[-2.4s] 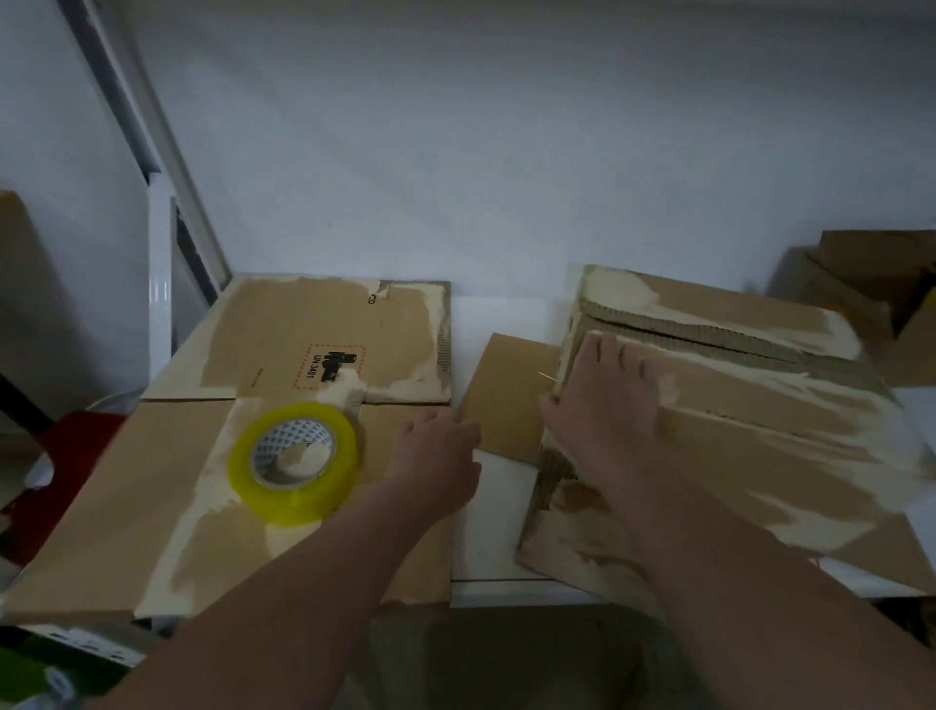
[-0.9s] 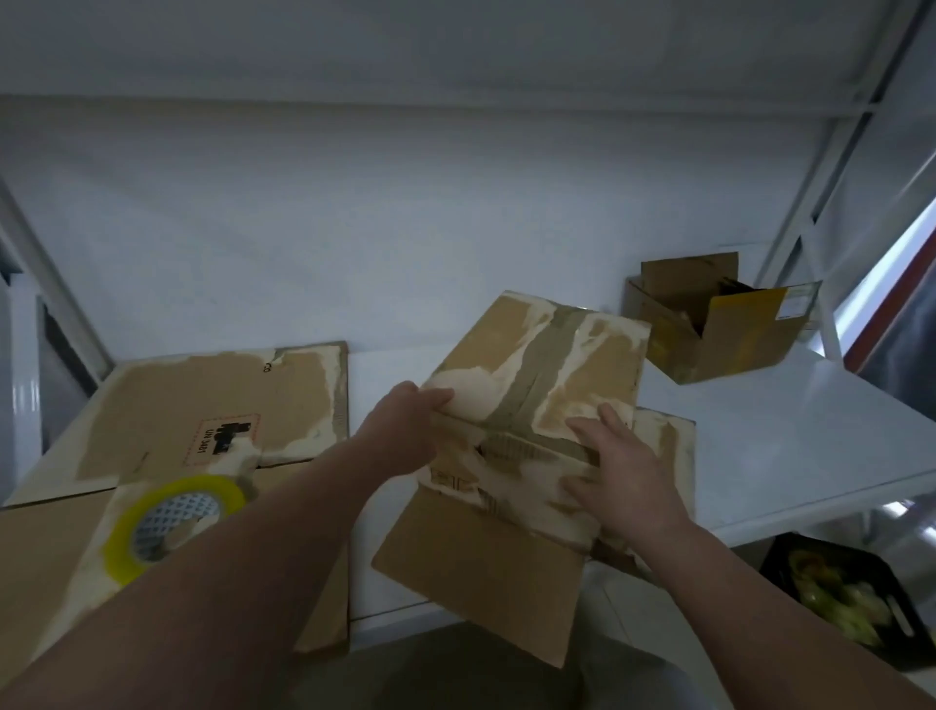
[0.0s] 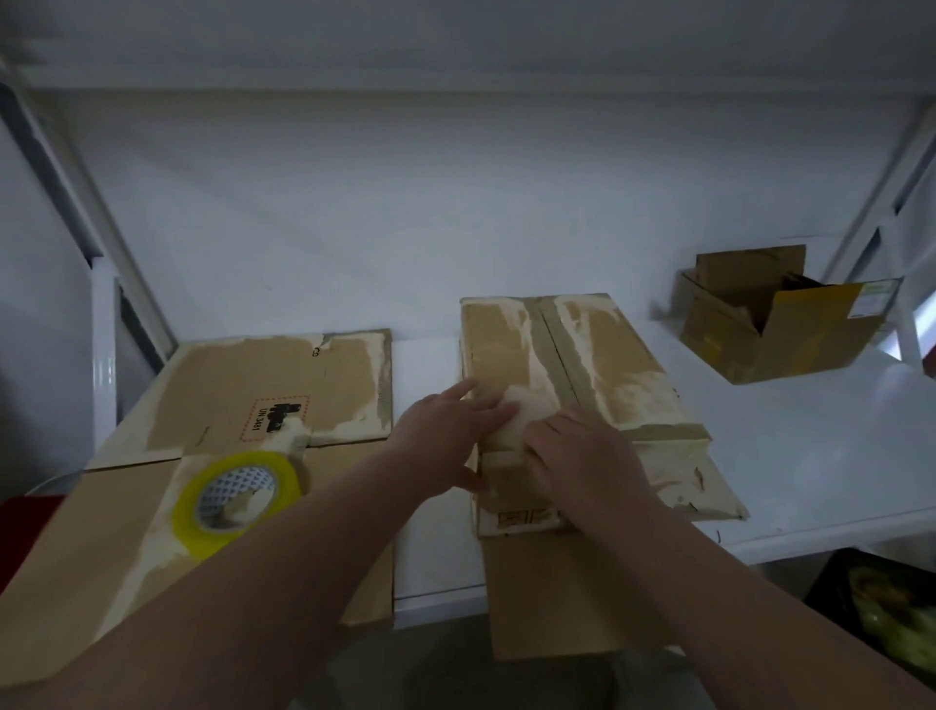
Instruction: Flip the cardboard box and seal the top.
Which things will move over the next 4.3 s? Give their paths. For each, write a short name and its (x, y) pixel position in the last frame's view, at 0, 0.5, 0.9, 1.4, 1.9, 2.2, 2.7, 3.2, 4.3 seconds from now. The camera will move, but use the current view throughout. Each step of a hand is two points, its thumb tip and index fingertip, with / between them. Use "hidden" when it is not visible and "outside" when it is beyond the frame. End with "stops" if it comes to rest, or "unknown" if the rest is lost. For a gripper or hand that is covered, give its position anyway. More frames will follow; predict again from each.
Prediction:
worn cardboard box with taped seam: (570, 425) (576, 425) (565, 423) (561, 417) (562, 417) (561, 420) (563, 415) (585, 429) (578, 386)
left hand: (492, 481)/(520, 389) (503, 454)/(524, 402) (487, 449)/(508, 409) (552, 439)/(553, 393) (553, 459)/(549, 387) (536, 461)/(549, 396) (477, 440)/(506, 391) (565, 445)/(574, 440) (493, 371)/(481, 355)
right hand: (533, 466)/(537, 462) (536, 463)/(548, 465) (522, 426)/(549, 433) (547, 421)/(530, 377) (548, 454)/(544, 384) (608, 455)/(591, 386) (657, 438)/(632, 397) (712, 406)/(692, 392) (682, 391)/(702, 400)

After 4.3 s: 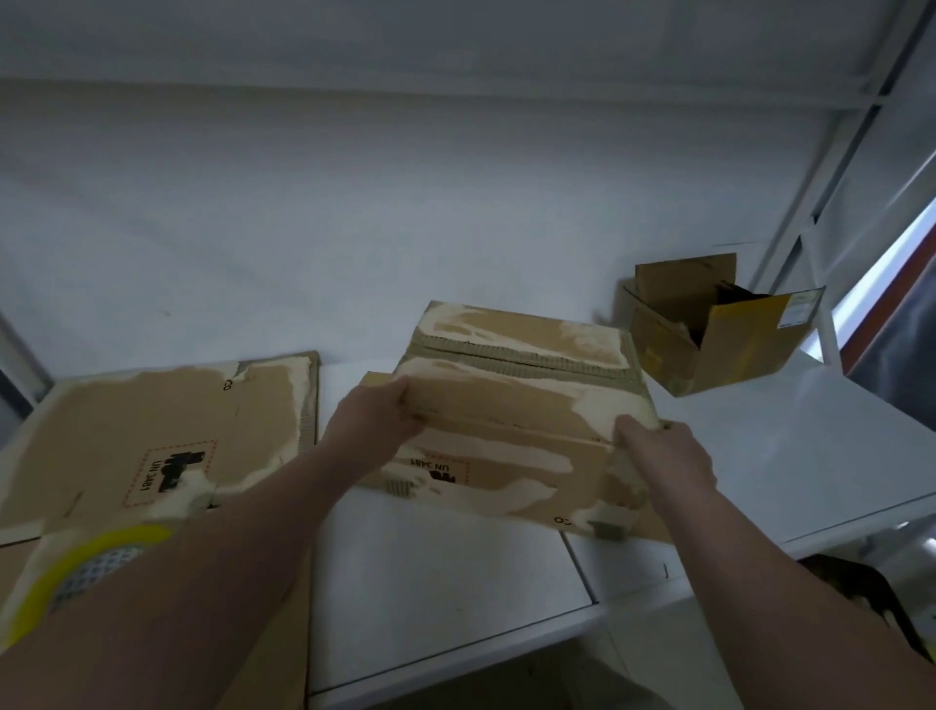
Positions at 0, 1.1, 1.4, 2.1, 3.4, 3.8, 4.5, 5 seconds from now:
worn cardboard box with taped seam: (515, 422) (512, 456) (498, 461) (501, 474) (502, 494) stops
yellow tape roll: (88, 581) (88, 581) (88, 581) (78, 599) (278, 574) (289, 574) (272, 584) (247, 620)
left hand: (420, 411)/(407, 393) (449, 448)/(402, 388) (433, 459)/(401, 409) (163, 562)/(188, 510) (281, 449)/(301, 447) (257, 459)/(294, 409) (275, 467)/(277, 471) (249, 457)/(245, 480)
right hand: (623, 426)/(643, 433) (583, 428)/(623, 431) (546, 418)/(572, 410) (364, 492)/(387, 447) (309, 603)/(337, 506) (309, 606)/(339, 500) (306, 613)/(327, 516) (299, 612)/(319, 504)

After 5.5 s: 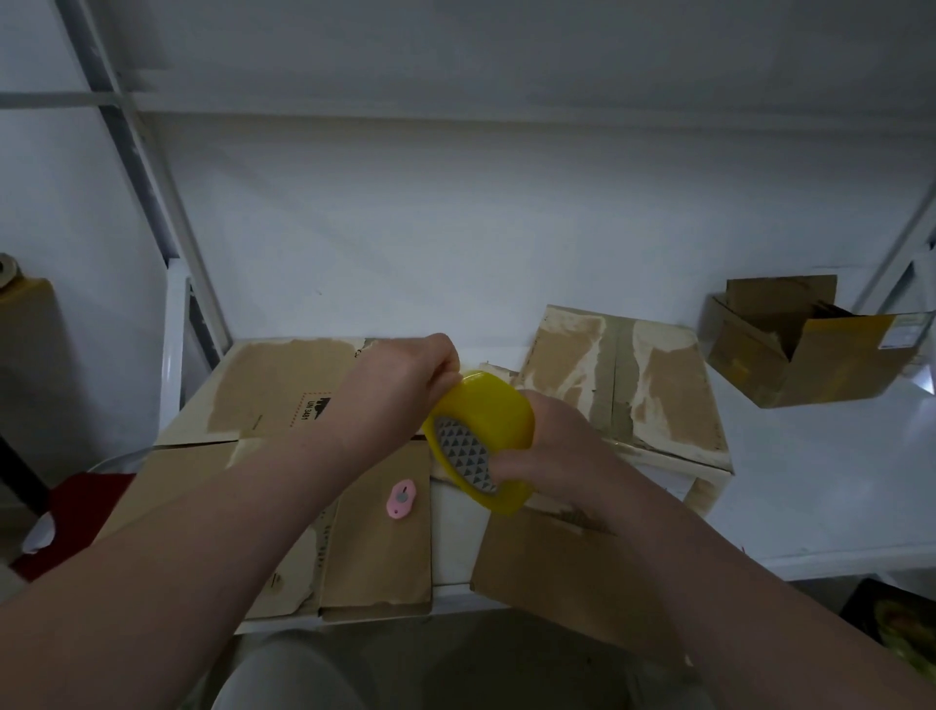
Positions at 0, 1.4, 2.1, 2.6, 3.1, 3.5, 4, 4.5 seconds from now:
yellow tape roll: (480, 441) (615, 389) (628, 419) (629, 419) (630, 416) (627, 402) (744, 433) (810, 515)
left hand: (450, 372)/(441, 379) (474, 358)/(475, 377) (466, 401)/(468, 434) (496, 445)/(503, 454) (523, 457)/(540, 435) (553, 448)/(550, 364) (560, 474)/(548, 394) (554, 484)/(558, 400)
right hand: (479, 466)/(484, 415) (602, 381)/(599, 317) (592, 392)/(558, 344) (588, 397)/(558, 350) (587, 394)/(561, 347) (620, 381)/(661, 329) (757, 406)/(717, 337) (809, 488)/(748, 425)

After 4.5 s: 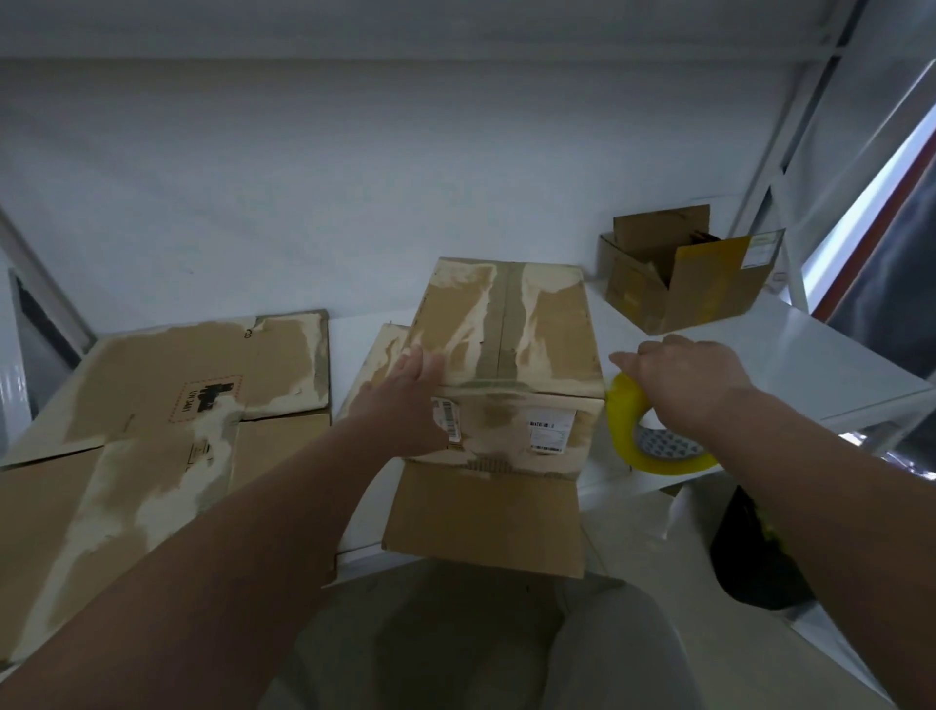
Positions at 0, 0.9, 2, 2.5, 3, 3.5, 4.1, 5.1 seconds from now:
worn cardboard box with taped seam: (505, 381) (505, 378) (493, 365) (496, 336) stops
yellow tape roll: (665, 423) (650, 443) (604, 478) (519, 461) (530, 487) (509, 484) (499, 487) (500, 498)
small pink cutter: (299, 467) (299, 467) (299, 467) (299, 467) (299, 467) (299, 467) hidden (473, 419)
left hand: (444, 434)/(442, 351) (466, 437)/(474, 350) (505, 391)/(558, 369) (470, 419)/(508, 356) (446, 424)/(515, 375) (469, 420)/(510, 381) (318, 464)/(327, 439) (486, 417)/(474, 427)
right hand: (663, 398)/(613, 349) (634, 412)/(605, 375) (572, 433)/(568, 401) (479, 415)/(503, 384) (509, 406)/(520, 422) (500, 407)/(514, 433) (513, 410)/(512, 441) (476, 420)/(476, 408)

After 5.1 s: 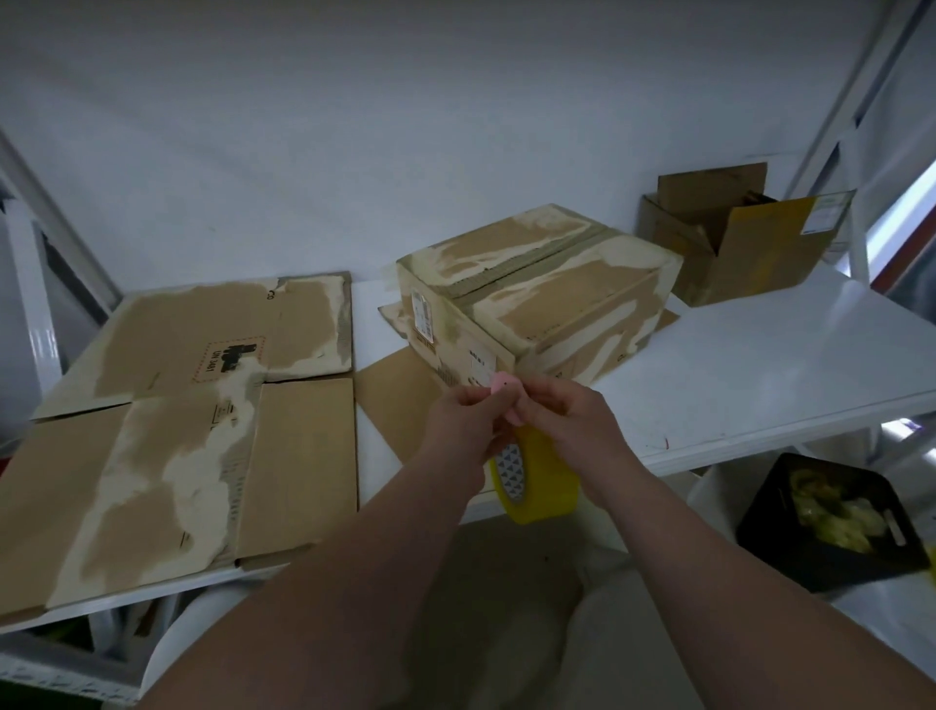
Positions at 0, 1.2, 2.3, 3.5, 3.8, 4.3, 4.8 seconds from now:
yellow tape roll: (532, 473) (554, 457) (533, 457) (461, 471) (453, 478) (455, 486) (455, 489)
small pink cutter: (505, 388) (537, 383) hidden hidden (494, 391) hidden hidden
left hand: (518, 387)/(505, 397) (551, 407)/(535, 400) (542, 401)/(530, 396) (478, 426)/(469, 406) (465, 438)/(457, 415) (473, 441)/(440, 383) (473, 445)/(461, 414)
right hand: (509, 390)/(508, 377) (557, 404)/(549, 386) (522, 372)/(541, 368) (478, 406)/(474, 413) (471, 409)/(470, 420) (473, 401)/(465, 410) (472, 404)/(467, 408)

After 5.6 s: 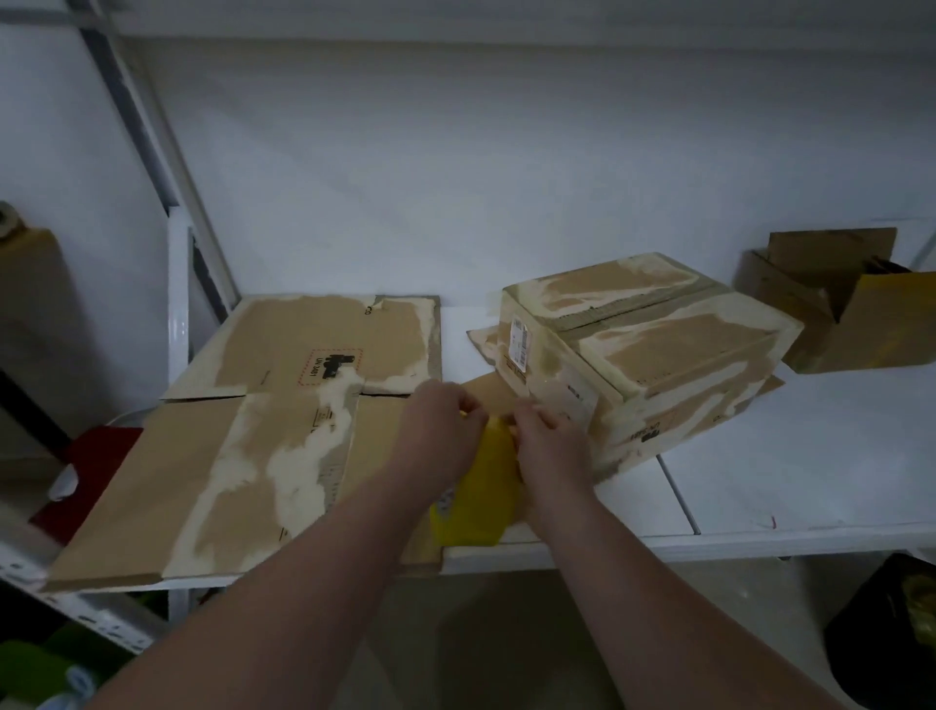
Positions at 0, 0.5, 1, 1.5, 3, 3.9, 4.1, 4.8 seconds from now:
worn cardboard box with taped seam: (641, 359) (641, 359) (638, 357) (639, 354) (609, 392) (611, 382) stops
yellow tape roll: (477, 486) (289, 457) (301, 458) stops
left hand: (480, 397)/(481, 404) (348, 458)/(357, 447) (490, 428)/(498, 412) (522, 434)/(525, 425) (518, 384)/(553, 329) (618, 381)/(620, 345) (616, 392)/(618, 338) (540, 383)/(575, 339)
right hand: (520, 399)/(501, 419) (379, 479)/(400, 436) (615, 427)/(612, 338) (589, 413)/(597, 352) (696, 433)/(691, 397) (614, 383)/(610, 349) (619, 390)/(616, 350) (701, 413)/(684, 370)

